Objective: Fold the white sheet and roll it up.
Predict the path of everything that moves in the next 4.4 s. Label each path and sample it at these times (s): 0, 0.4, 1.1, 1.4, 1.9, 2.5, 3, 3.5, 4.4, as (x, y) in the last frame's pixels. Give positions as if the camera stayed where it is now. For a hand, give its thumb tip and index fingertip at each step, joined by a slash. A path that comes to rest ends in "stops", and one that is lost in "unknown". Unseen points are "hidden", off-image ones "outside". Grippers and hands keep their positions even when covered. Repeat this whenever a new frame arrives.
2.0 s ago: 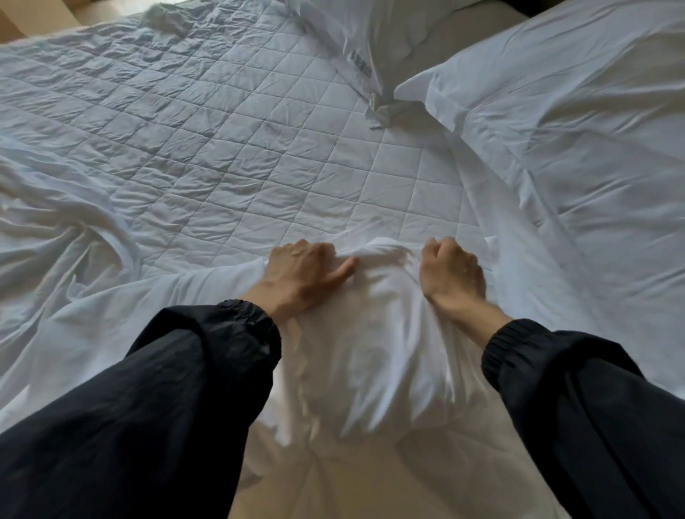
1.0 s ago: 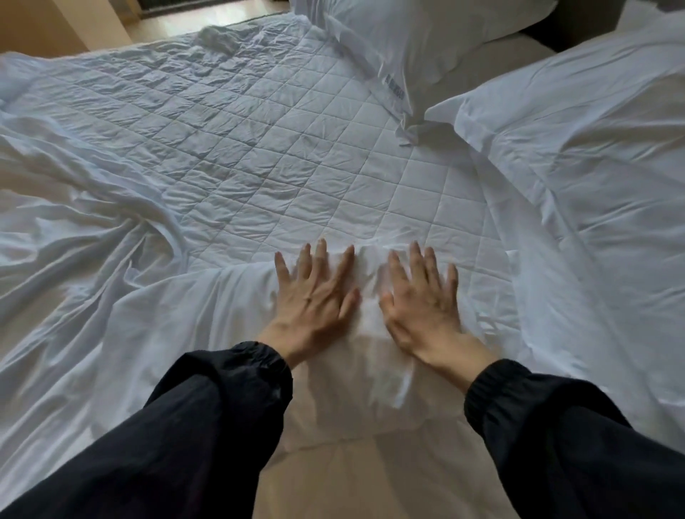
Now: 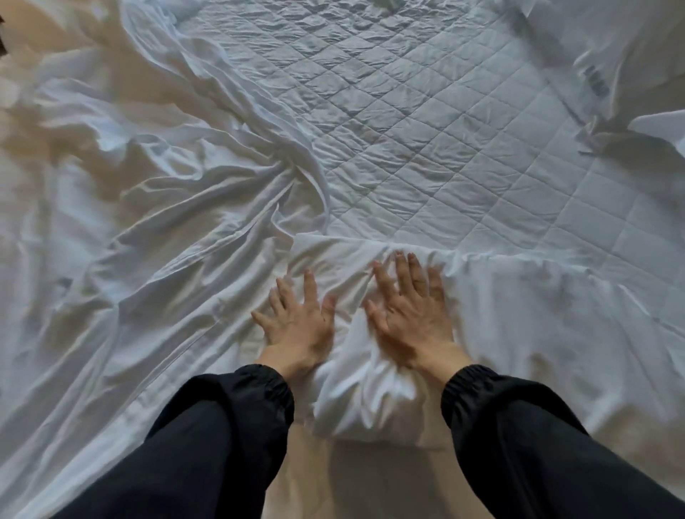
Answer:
folded white sheet: (471, 342) (480, 343) (470, 357) (465, 370) (463, 370) (469, 358) (482, 332) (462, 333) (469, 350)
left hand: (331, 292)/(304, 268) (299, 255)/(288, 265) (267, 328)/(268, 342) (251, 314)/(242, 328) (243, 357)/(237, 365) (336, 348)/(340, 307) (318, 240)/(290, 238) (270, 222)/(263, 238) (364, 307)/(350, 266)
right hand: (368, 297)/(381, 255) (418, 298)/(415, 259) (387, 373)/(380, 308) (408, 372)/(393, 312) (345, 427)/(367, 341) (368, 358)/(373, 303) (365, 282)/(380, 247) (364, 273)/(381, 238) (378, 318)/(393, 272)

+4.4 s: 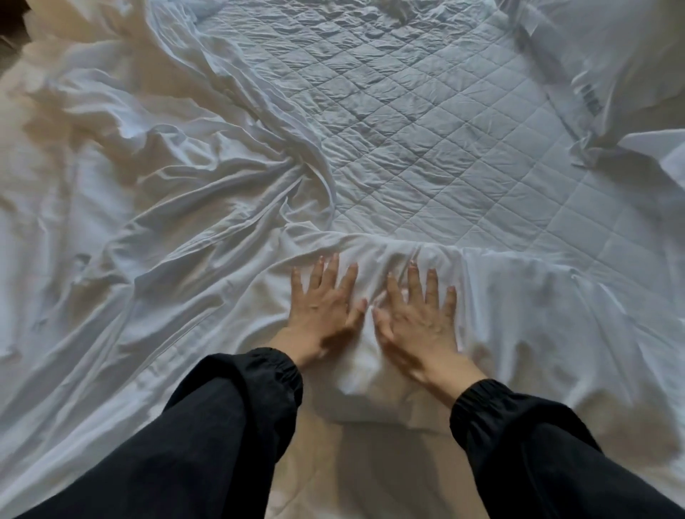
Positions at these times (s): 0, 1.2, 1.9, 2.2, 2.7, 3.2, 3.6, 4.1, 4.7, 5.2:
folded white sheet: (460, 337) (470, 350) (481, 494) outside outside outside outside (508, 480) (503, 380) (508, 401)
left hand: (364, 294)/(353, 256) (388, 392)/(391, 327) (331, 420)/(339, 358) (392, 409)/(313, 374) (392, 392)/(394, 369) (365, 353)/(408, 356) (376, 345)/(397, 364) (363, 286)/(337, 296) (394, 264)/(406, 264) (454, 316)/(432, 274)
right hand: (377, 304)/(393, 263) (415, 270)/(442, 269) (466, 398)/(487, 378) (456, 383)/(471, 371) (560, 402)/(565, 388) (553, 425)/(525, 401) (528, 394)/(529, 376) (519, 328)/(511, 332) (487, 262)/(478, 272) (454, 305)/(465, 270)

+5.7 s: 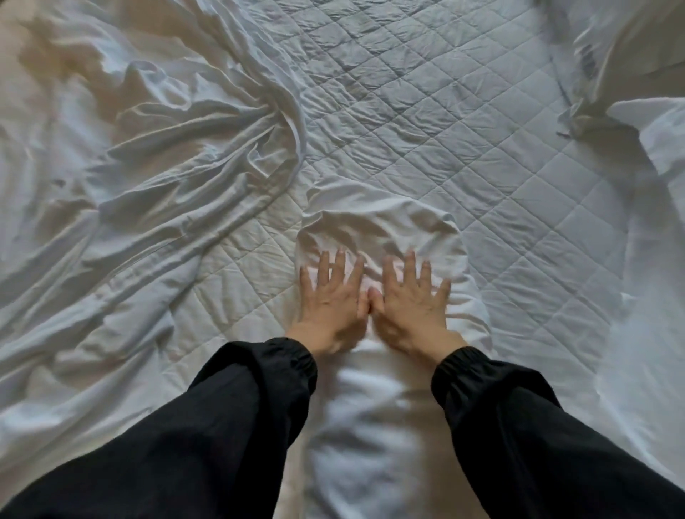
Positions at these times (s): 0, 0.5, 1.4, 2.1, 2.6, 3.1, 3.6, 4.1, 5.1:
folded white sheet: (380, 369) (381, 403) (250, 455) stops
large crumpled white sheet: (144, 144) (144, 144) (144, 144) (177, 202) (176, 187) (171, 188) (179, 202) (172, 192) (147, 189)
left hand: (366, 286)/(360, 252) (364, 328)/(358, 291) outside outside outside outside outside outside outside
right hand: (374, 283)/(390, 252) (369, 318)/(376, 284) outside/(14, 426) outside outside outside outside outside outside

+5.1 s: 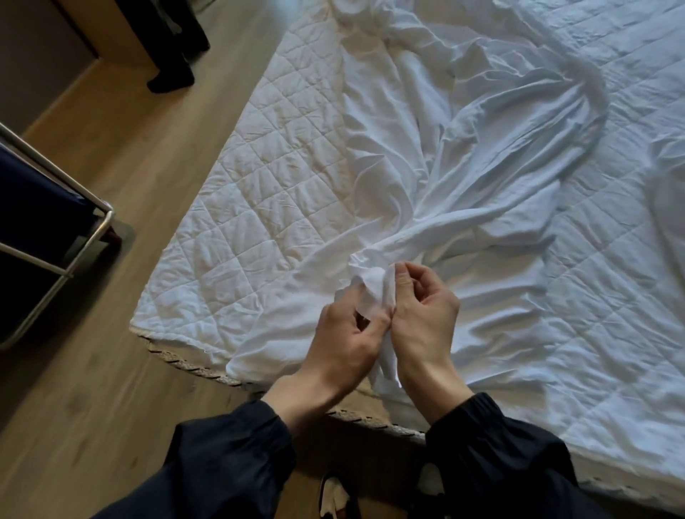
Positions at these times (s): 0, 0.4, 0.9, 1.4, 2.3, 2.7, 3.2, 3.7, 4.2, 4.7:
large crumpled white sheet: (455, 144) (455, 143) (459, 166) (478, 172) (460, 146) (455, 149) (469, 138) (488, 132) (501, 138) (577, 132)
left hand: (395, 301)/(396, 308) (406, 364)/(431, 340) (368, 368)/(366, 317) (355, 339)/(371, 334) (226, 244)/(230, 270) (260, 342)/(246, 347) (372, 251)/(369, 238) (440, 306)/(435, 258) (596, 306)/(630, 277) outside
right hand: (397, 263)/(388, 266) (416, 282)/(408, 277) (652, 293)/(666, 337) outside (400, 281)/(409, 295) (394, 310)/(395, 306) (612, 280)/(612, 271) outside outside outside

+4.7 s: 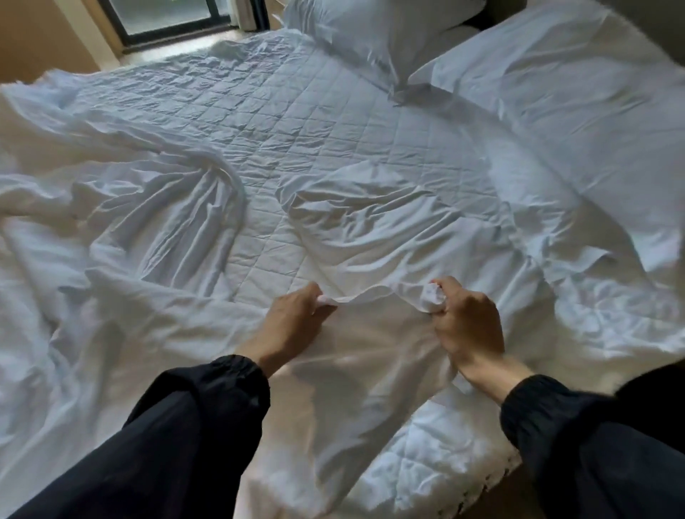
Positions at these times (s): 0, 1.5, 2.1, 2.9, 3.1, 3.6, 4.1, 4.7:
large crumpled white sheet: (139, 257) (397, 163) (284, 218) (51, 351) (19, 379) (17, 371) outside (124, 240)
left hand: (332, 300)/(318, 301) (493, 168)/(485, 171) (423, 256)/(424, 236) outside outside outside/(107, 510) (93, 455)/(111, 407) (263, 283)/(266, 269)
right hand: (442, 305)/(436, 295) (615, 218)/(612, 203) (466, 277)/(461, 271) (192, 511)/(227, 442) outside outside/(235, 494) (165, 454)/(180, 428) (408, 316)/(418, 296)

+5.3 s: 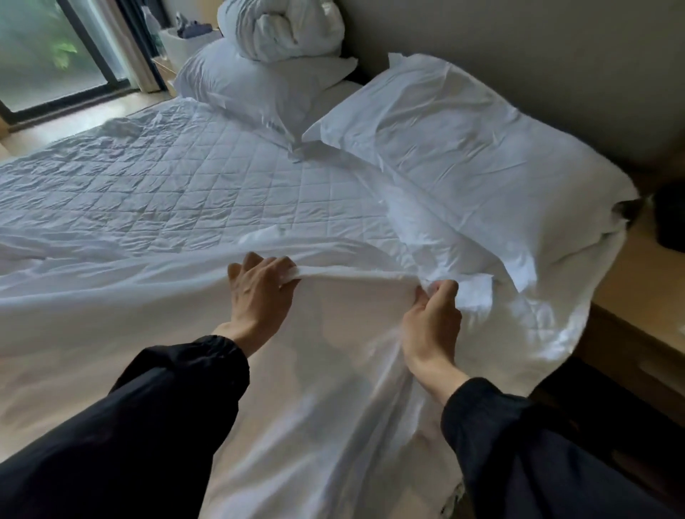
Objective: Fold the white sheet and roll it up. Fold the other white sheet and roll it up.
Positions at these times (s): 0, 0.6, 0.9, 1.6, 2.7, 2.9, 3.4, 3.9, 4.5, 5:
large crumpled white sheet: (139, 310) (247, 261) (232, 270) (179, 271) (130, 222) stops
left hand: (295, 275)/(290, 281) (369, 247)/(365, 248) (361, 252)/(359, 242) (318, 249)/(317, 239) outside unknown
right hand: (430, 294)/(428, 290) (456, 265)/(455, 266) (414, 264)/(419, 260) (384, 248)/(384, 257) outside unknown

